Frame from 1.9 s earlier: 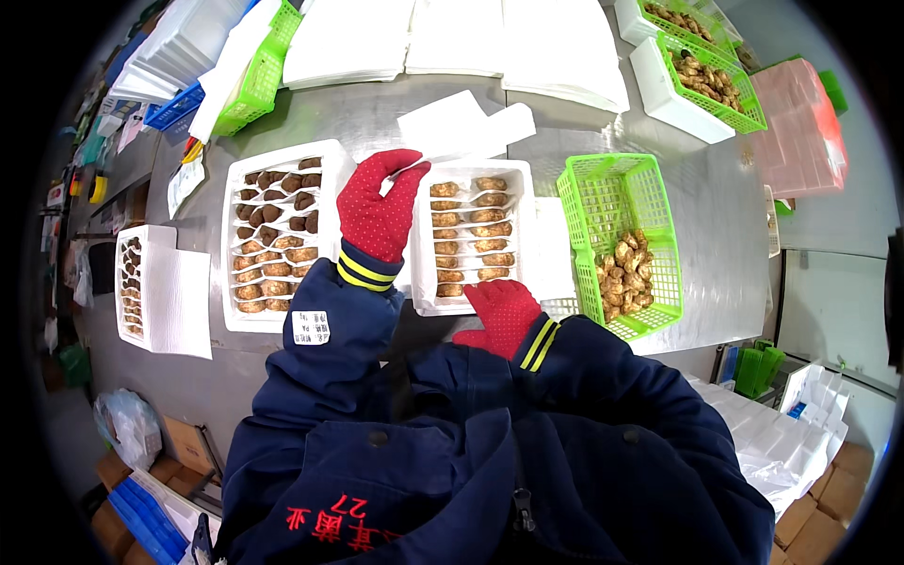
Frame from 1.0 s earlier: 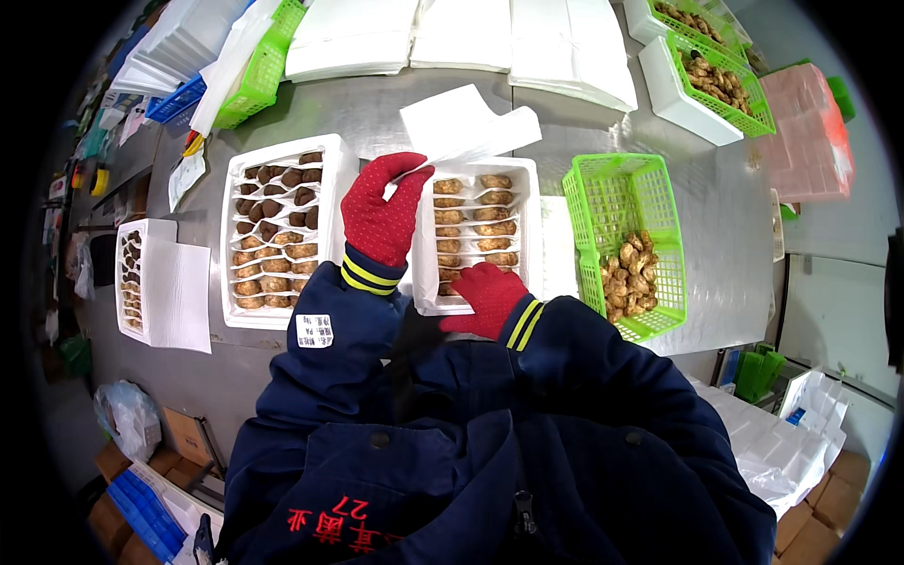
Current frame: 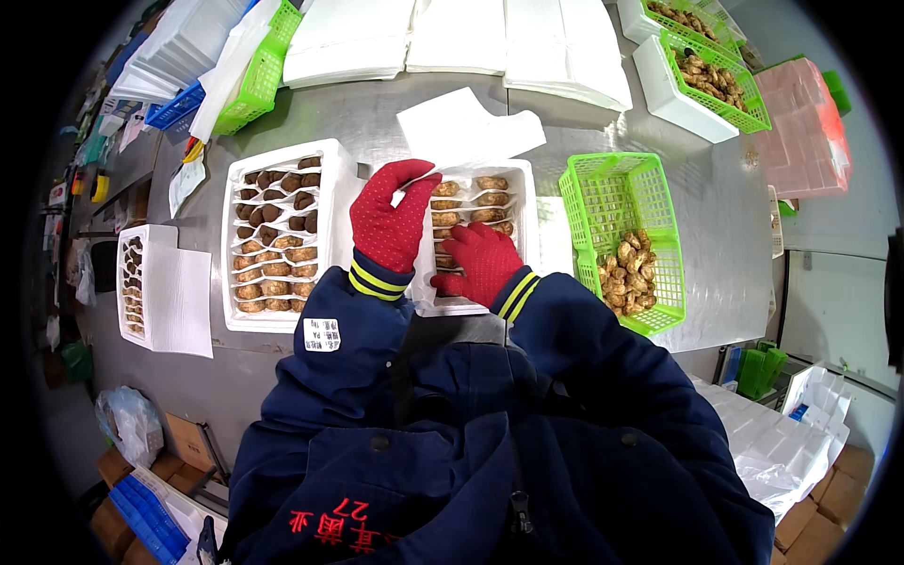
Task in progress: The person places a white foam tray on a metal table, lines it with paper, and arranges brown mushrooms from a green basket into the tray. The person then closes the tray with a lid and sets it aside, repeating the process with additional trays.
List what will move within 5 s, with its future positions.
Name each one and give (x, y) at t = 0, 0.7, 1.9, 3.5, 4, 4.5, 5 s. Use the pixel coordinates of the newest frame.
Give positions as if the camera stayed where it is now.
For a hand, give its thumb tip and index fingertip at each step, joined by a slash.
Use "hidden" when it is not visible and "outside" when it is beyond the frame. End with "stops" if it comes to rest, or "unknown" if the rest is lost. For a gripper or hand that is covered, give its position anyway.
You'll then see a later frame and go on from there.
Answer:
white paper liner sheet: (465, 133) (463, 130) (476, 154) (453, 209) (466, 208) (469, 204) (465, 200)
brown mushroom: hidden hidden hidden hidden (642, 274) (569, 281) (477, 290)
left hand: (433, 184)/(428, 170) (428, 185)/(424, 169) (439, 217)/(452, 208) (443, 319)/(447, 300) (461, 320)/(464, 288) (460, 297)/(460, 291) (453, 269)/(451, 265)
right hand: (438, 282)/(450, 245) (438, 252)/(451, 214) (537, 195)/(532, 185) (537, 296)/(536, 287) (644, 282)/(642, 279) (481, 285)/(477, 278) (474, 276)/(486, 265)

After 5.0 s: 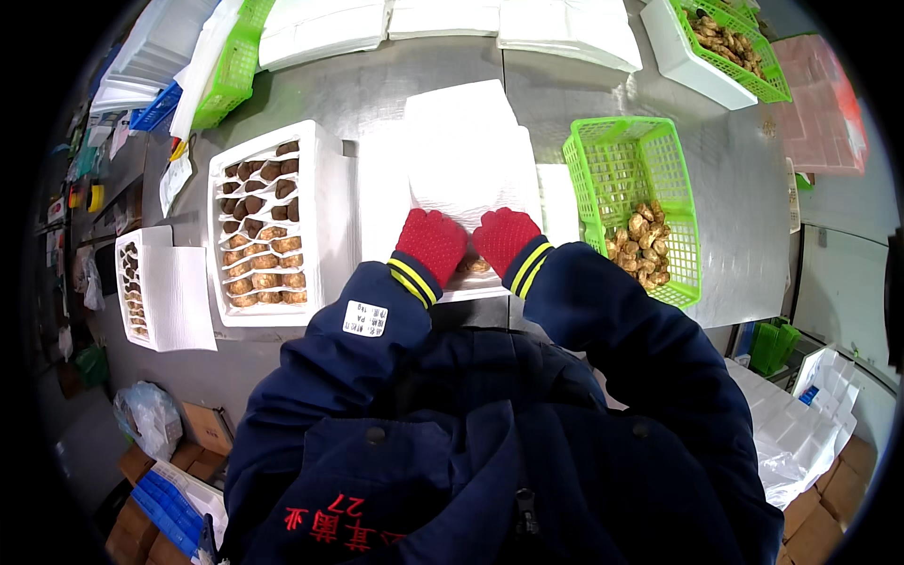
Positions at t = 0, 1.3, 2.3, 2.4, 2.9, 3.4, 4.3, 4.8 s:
brown mushroom: hidden hidden hidden hidden hidden hidden (645, 273) (510, 239)
left hand: (451, 247)/(449, 243) (462, 263)/(479, 244) (451, 255)/(459, 249) (456, 261)/(462, 252) (452, 233)/(452, 229) (451, 243)/(451, 240) (455, 250)/(465, 238) (434, 227)/(444, 214)
right hand: (473, 254)/(486, 241) (597, 252)/(593, 240) (476, 261)/(476, 250) (486, 260)/(487, 250) (492, 246)/(490, 237) (488, 241)/(489, 237) (656, 268)/(654, 265) (510, 240)/(507, 230)

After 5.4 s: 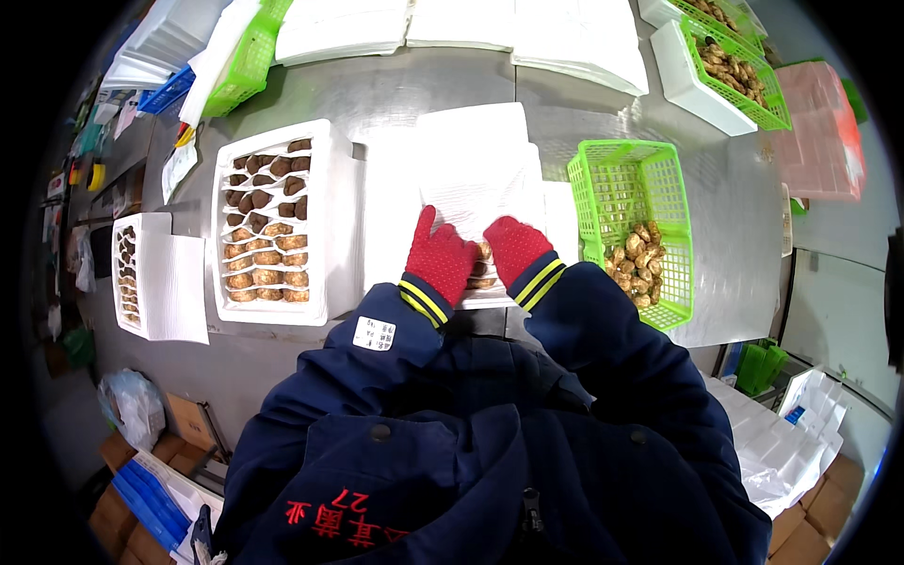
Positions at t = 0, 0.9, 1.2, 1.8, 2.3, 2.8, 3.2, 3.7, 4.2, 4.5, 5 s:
brown mushroom: hidden hidden hidden hidden hidden hidden hidden hidden hidden (642, 289) (597, 229)
left hand: (469, 255)/(467, 250) (453, 227)/(454, 222) (454, 225)/(453, 223) (459, 242)/(457, 239) (466, 257)/(470, 242) (474, 257)/(475, 243) (464, 255)/(460, 250) (450, 253)/(455, 238) (449, 246)/(464, 229) (444, 242)/(463, 219) (424, 223)/(436, 208)
right hand: (494, 251)/(489, 239) (488, 227)/(490, 225) (479, 215)/(482, 214) (491, 239)/(488, 232) (494, 178)/(506, 152) (533, 129)/(541, 92) (486, 250)/(490, 248) (641, 266)/(640, 254) (649, 292)/(650, 292) (639, 288)/(657, 281) (594, 240)/(593, 223)

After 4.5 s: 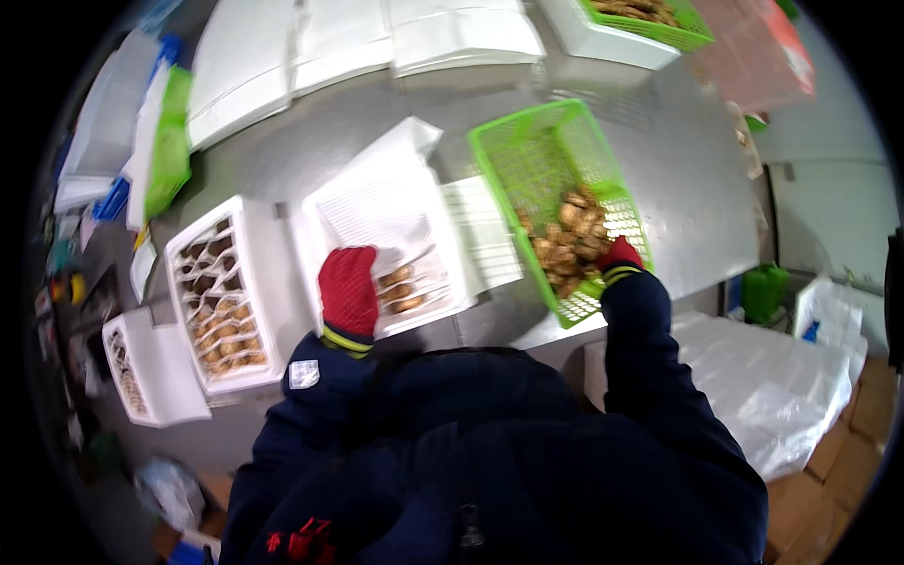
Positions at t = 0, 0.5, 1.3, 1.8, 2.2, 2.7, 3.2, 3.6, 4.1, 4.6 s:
brown mushroom: (599, 257) (500, 218) (392, 258) stops
brown mushroom: hidden hidden hidden hidden hidden hidden hidden (562, 231) (378, 246) (383, 244)
left hand: (365, 276)/(373, 249) (337, 265)/(339, 249) (380, 263)/(383, 251) (365, 245)/(363, 235) (366, 253)/(369, 252) (369, 262)/(366, 262) (362, 266)/(371, 248) (344, 260)/(356, 244) (360, 264)/(366, 249) (375, 258)/(382, 247)
right hand: (595, 257)/(614, 244) (507, 228)/(502, 211) (412, 231)/(403, 223) (414, 226)/(412, 224) (412, 247)/(413, 243) (377, 249)/(372, 223) (488, 223)/(482, 205) (558, 235)/(559, 224) (398, 241)/(391, 236) (410, 221)/(406, 217)

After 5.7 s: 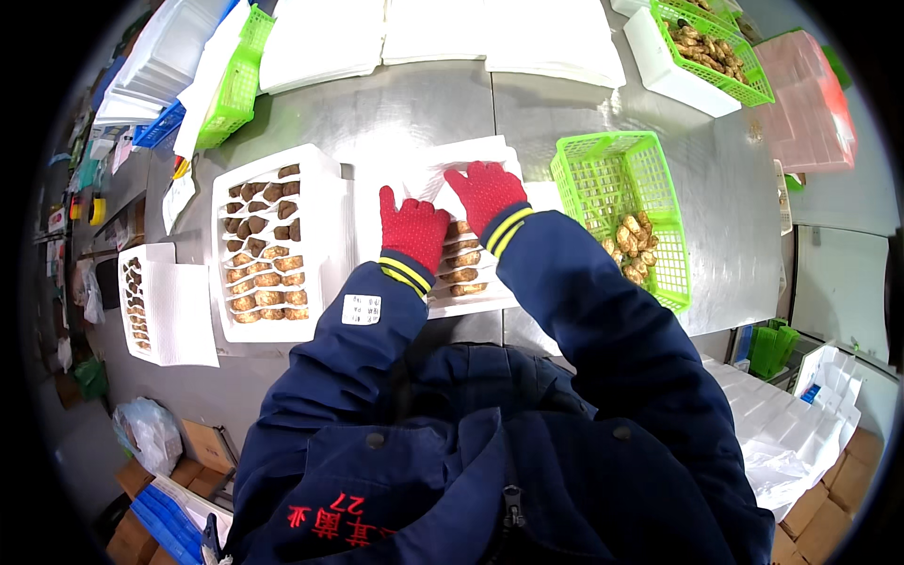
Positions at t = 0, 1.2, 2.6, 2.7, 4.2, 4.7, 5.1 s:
brown mushroom: hidden (608, 233) (463, 209) stops
left hand: (436, 226)/(440, 217) (438, 232)/(438, 227) (445, 230)/(450, 206) (445, 230)/(450, 206) (434, 209)/(436, 204) (445, 210)/(449, 199) (446, 215)/(448, 204)
right hand: (464, 198)/(458, 179) (599, 239)/(610, 215) (478, 194)/(474, 189) (477, 192)/(474, 188) (474, 206)/(470, 199) (515, 201)/(509, 180) (628, 274)/(627, 263)

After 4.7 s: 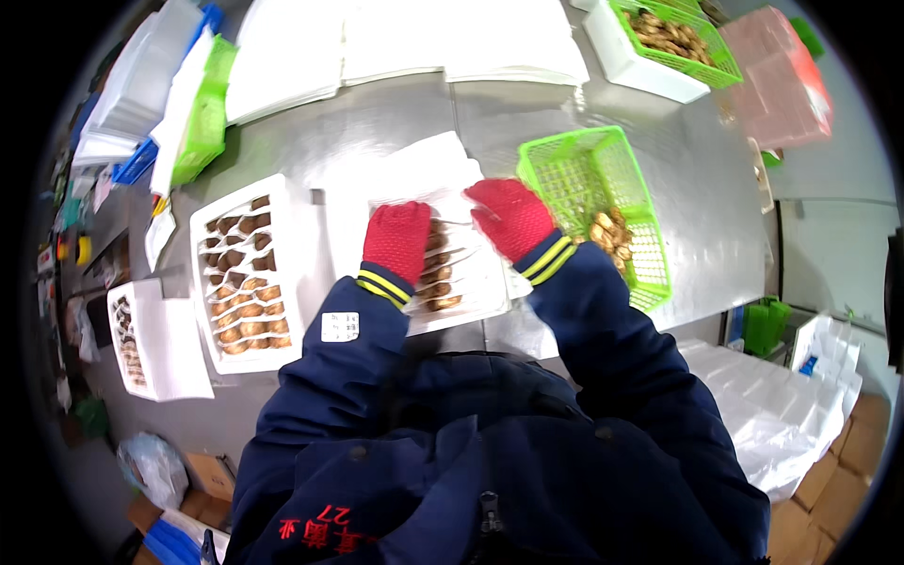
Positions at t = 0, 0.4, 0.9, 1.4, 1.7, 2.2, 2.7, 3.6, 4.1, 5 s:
brown mushroom: hidden hidden (581, 286) (580, 291) (551, 233) (425, 214) (435, 213) stops
left hand: (417, 228)/(420, 216) (418, 232)/(420, 221) (417, 231)/(419, 217) (418, 227)/(422, 208) (397, 234)/(404, 214) (413, 244)/(414, 231) (416, 223)/(408, 193) (404, 206)/(377, 195) (433, 220)/(435, 202) (416, 220)/(420, 202)
right hand: (482, 212)/(475, 192) (608, 271)/(606, 261) (588, 284)/(587, 278) (578, 295)/(584, 292) (540, 249)/(538, 216) (434, 213)/(434, 202) (458, 188)/(475, 148) (452, 192)/(468, 169) (452, 203)/(469, 186) (613, 264)/(619, 245)

